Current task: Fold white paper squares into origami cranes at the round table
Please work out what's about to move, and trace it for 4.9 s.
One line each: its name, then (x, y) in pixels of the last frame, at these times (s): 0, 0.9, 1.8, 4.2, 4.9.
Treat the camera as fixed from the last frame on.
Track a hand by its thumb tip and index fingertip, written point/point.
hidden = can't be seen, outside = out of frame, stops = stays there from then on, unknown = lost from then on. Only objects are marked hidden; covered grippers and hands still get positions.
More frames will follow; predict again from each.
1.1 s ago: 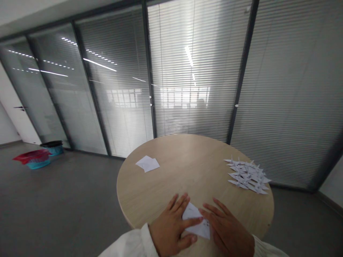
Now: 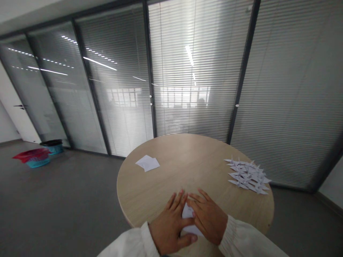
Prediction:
partly folded white paper: (189, 219) (194, 220) (197, 219) (206, 222) (207, 220)
right hand: (195, 215)/(185, 205) (210, 224)/(196, 208) (214, 235)/(205, 218) (215, 231)/(212, 231) (215, 219)/(214, 221)

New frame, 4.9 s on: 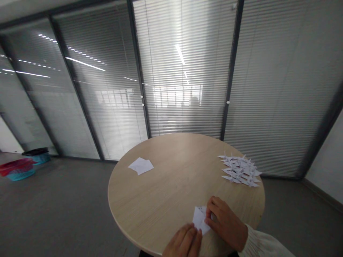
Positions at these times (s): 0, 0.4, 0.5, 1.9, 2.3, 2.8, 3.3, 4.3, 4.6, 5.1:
partly folded white paper: (201, 220) (202, 219) (202, 219) (198, 216) stops
left hand: outside/(201, 235) outside/(203, 234) outside/(203, 234) outside/(204, 242) outside/(205, 242) outside/(204, 243) outside/(203, 239) outside/(204, 241) outside/(204, 243) outside/(205, 248)
right hand: (208, 218)/(208, 220) (211, 215)/(208, 219) (210, 214)/(209, 218) (205, 204)/(203, 209) (206, 203)/(203, 208) (207, 211)/(200, 211) (215, 243)/(203, 232) stops

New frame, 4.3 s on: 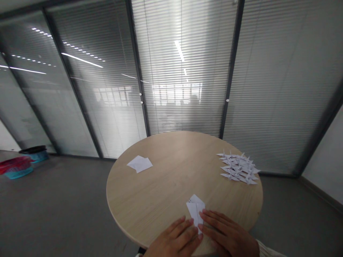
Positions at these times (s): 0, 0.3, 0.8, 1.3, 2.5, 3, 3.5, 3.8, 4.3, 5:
left hand: (193, 256)/(202, 238) outside/(202, 240) outside/(203, 245) outside/(202, 241) outside/(206, 244) (204, 252)/(207, 245) (203, 250)/(205, 243) (202, 249)/(205, 241) (204, 255)/(205, 244) (201, 247)/(204, 241)
right hand: (214, 242)/(202, 229) (214, 242)/(201, 231) (214, 241)/(201, 230) (214, 241)/(201, 229) (213, 240)/(201, 229) (214, 236)/(201, 222) (211, 221)/(201, 208) (211, 236)/(202, 223) (211, 226)/(202, 217) (211, 232)/(201, 223)

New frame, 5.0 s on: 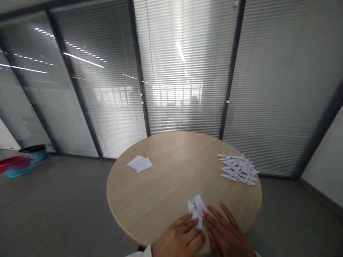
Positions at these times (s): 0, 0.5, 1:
left hand: (200, 246)/(203, 240) (202, 248)/(204, 241) outside/(206, 241)
right hand: (211, 231)/(201, 222) (211, 238)/(200, 228) (211, 217)/(201, 207)

